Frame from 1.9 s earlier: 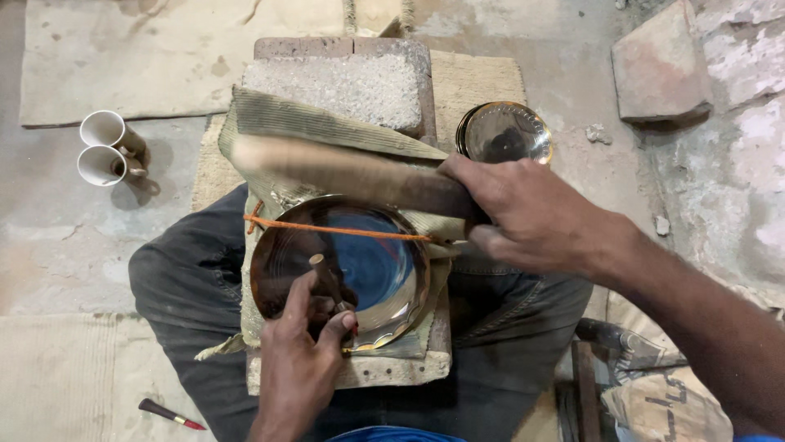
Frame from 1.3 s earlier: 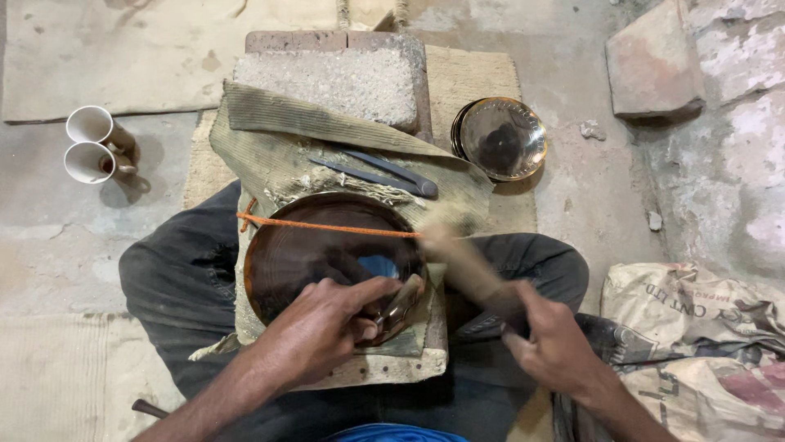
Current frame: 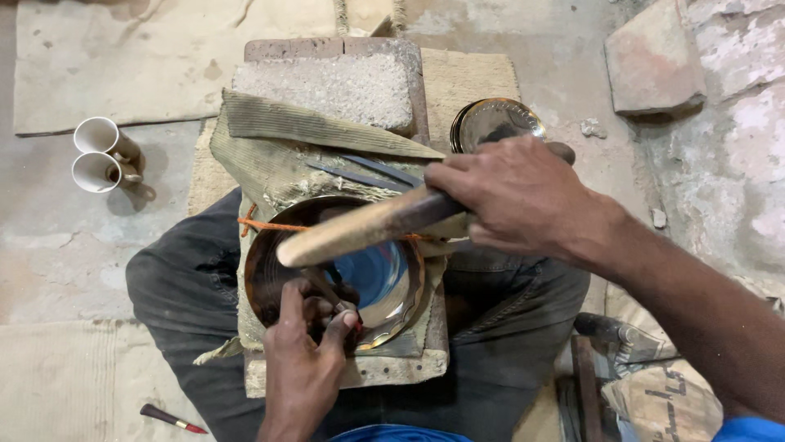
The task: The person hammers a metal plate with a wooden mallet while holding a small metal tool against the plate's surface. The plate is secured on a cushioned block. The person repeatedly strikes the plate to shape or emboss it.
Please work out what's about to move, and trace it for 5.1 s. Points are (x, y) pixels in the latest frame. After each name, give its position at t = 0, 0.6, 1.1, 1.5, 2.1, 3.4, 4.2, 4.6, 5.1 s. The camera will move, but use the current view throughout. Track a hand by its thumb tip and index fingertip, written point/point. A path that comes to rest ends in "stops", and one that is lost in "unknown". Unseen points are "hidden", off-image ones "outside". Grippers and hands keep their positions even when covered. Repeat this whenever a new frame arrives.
wooden mallet stick: (411, 211) (462, 266) (496, 297) (559, 251) (416, 230) (500, 281) (449, 233) (388, 162) (448, 188)
small metal punch: (326, 290) (389, 294) (422, 312) (415, 306) (335, 288) (418, 301) (378, 283) (336, 283) (379, 275)
left hand: (350, 312)/(327, 289) (369, 323)/(389, 275) (387, 330)/(424, 299) (385, 328)/(420, 293) (360, 311)/(337, 276) (398, 322)/(429, 286) (377, 310)/(379, 259) (365, 307)/(339, 276) (383, 305)/(378, 257)
right hand: (449, 215)/(434, 189) (537, 297)/(519, 253) (520, 331)/(527, 299) (516, 288)/(527, 264) (503, 224)/(471, 195) (534, 316)/(527, 274) (531, 235)/(493, 196) (476, 187)/(448, 149) (528, 238)/(500, 197)

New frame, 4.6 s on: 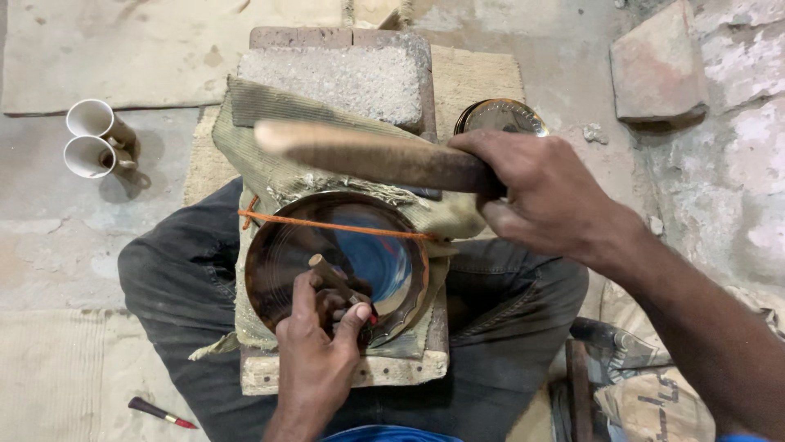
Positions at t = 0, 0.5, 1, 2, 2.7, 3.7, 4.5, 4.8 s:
wooden mallet stick: (392, 160) (451, 188) (525, 265) (502, 301) (481, 300) (403, 173) (494, 296) (491, 288)
small metal punch: (335, 280) (379, 273) (194, 280) (377, 284) (400, 304) (323, 276) (407, 300) (393, 287)
large shiny metal plate: (337, 270) (334, 268) (336, 269) (351, 258) (344, 261) (351, 262) (347, 263) (346, 264)
left hand: (364, 306)/(338, 273) (382, 304)/(378, 256) (252, 302)/(213, 270) (366, 318)/(380, 280) (366, 324)/(416, 282) (345, 310)/(317, 263) (373, 327)/(410, 287) (376, 319)/(400, 267)
right hand: (481, 188)/(454, 149) (530, 241)/(503, 199) (494, 323)/(504, 300) (486, 354)/(503, 318) (486, 352)/(499, 312) (474, 246)/(449, 205) (500, 355)/(508, 312) (510, 332)/(522, 295)

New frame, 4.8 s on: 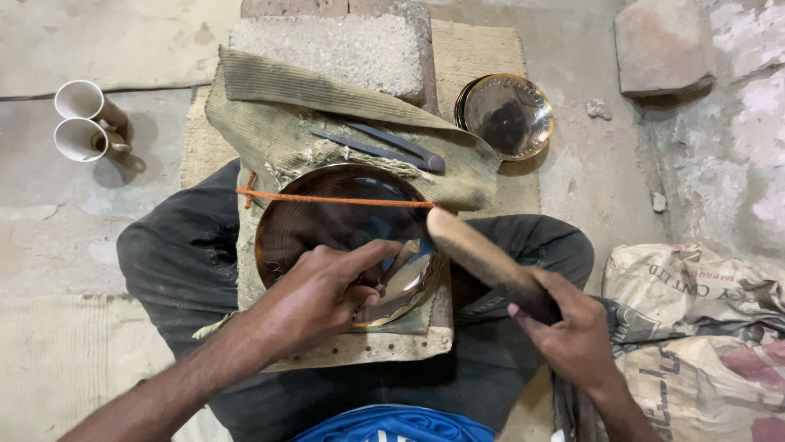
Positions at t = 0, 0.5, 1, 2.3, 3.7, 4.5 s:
wooden mallet stick: (493, 266) (444, 212) (407, 197) (453, 224) (506, 222) (422, 186)
small metal punch: (396, 265) (345, 256) (349, 257) (378, 265) (395, 258) (343, 268)
left hand: (380, 297)/(403, 245) (358, 294)/(346, 246) (357, 294)/(343, 251) (370, 290)/(381, 242) (382, 291)/(400, 238) (367, 286)/(343, 260)
right hand: (513, 309)/(524, 272) (531, 240)/(503, 189) (525, 211)/(494, 195) (547, 240)/(517, 199) (515, 273)/(524, 244) (480, 179)/(448, 159)

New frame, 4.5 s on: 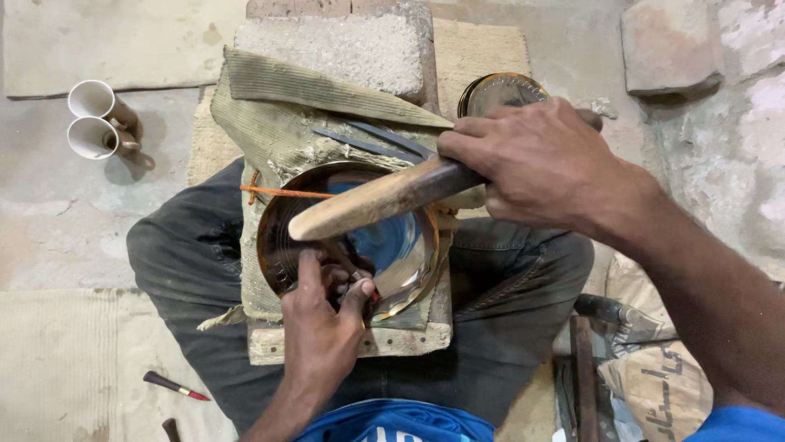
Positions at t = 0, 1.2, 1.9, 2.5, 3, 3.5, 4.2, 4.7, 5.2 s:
wooden mallet stick: (423, 184) (490, 198) (436, 188) (462, 226) (494, 163) (378, 149) (484, 228) (495, 131) (400, 168)
small metal punch: (345, 264) (404, 252) (355, 260) (412, 262) (398, 250) (352, 259) (409, 258) (393, 245) (352, 257)
left hand: (368, 282)/(345, 256) (384, 284)/(402, 241) (371, 279)/(348, 249) (394, 285)/(411, 238) (388, 279)/(395, 236) (378, 278)/(352, 253) (399, 279)/(413, 230) (391, 276)/(396, 231) (382, 275)/(359, 255)
right hand: (480, 177)/(448, 157) (520, 261)/(520, 230) (497, 171)/(469, 160) (545, 252)/(521, 210) (523, 216)/(516, 186) (494, 179)/(460, 156) (564, 250)/(543, 213) (536, 208)/(522, 162) (491, 161)/(454, 142)

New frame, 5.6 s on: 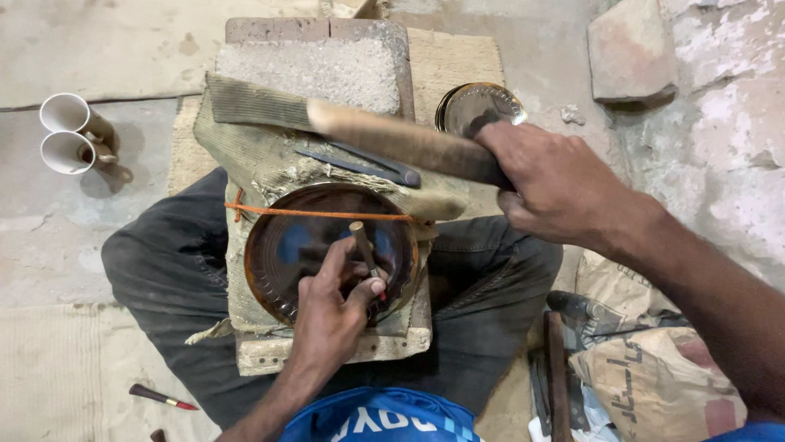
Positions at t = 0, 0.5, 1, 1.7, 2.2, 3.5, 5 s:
wooden mallet stick: (417, 146) (505, 217) (487, 235) (465, 266) (435, 248) (441, 258) (347, 151)
small metal punch: (365, 252) (243, 258) (230, 215) (383, 282) (358, 270) (377, 277) (327, 264)
left hand: (376, 277)/(366, 234) (280, 277)/(250, 246) (246, 242)/(219, 206) (356, 305)/(388, 265) (349, 300)/(364, 255) (358, 306)/(380, 256) (343, 293)/(321, 250)
right hand: (510, 186)/(488, 162) (514, 273)/(522, 241) (474, 291)/(486, 270) (472, 313)/(483, 282) (489, 283)/(476, 236) (481, 299)/(477, 259) (454, 201)/(431, 168)

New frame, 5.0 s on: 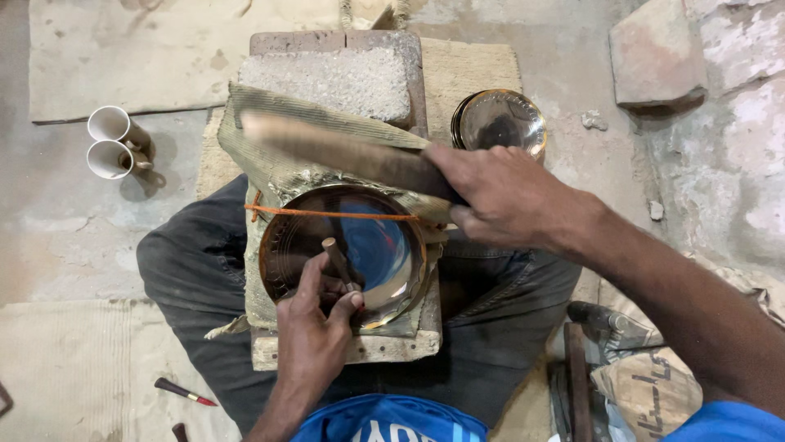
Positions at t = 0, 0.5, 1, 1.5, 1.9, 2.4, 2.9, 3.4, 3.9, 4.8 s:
wooden mallet stick: (362, 157) (452, 257) (470, 263) (423, 233) (373, 197) (382, 198) (443, 258) (476, 206) (408, 198) (423, 218)
small metal punch: (341, 266) (386, 277) (395, 274) (371, 273) (333, 272) (357, 260) (399, 282) (398, 271) (366, 261) (376, 265)
left hand: (356, 296)/(336, 253) (376, 305)/(394, 258) (382, 303)/(400, 263) (369, 296)/(376, 249) (357, 292)/(334, 267) (366, 296)/(350, 250) (381, 309)/(400, 263) (385, 299)/(401, 249) (372, 293)/(363, 262) (378, 292)/(370, 242)
right hand: (467, 206)/(444, 174) (512, 296)/(501, 250) (490, 296)/(497, 260) (506, 258)/(484, 215) (473, 219)/(446, 178) (487, 224)/(456, 200) (492, 303)/(490, 269) (492, 260)/(502, 230) (483, 252)/(470, 209) (518, 229)/(489, 197)

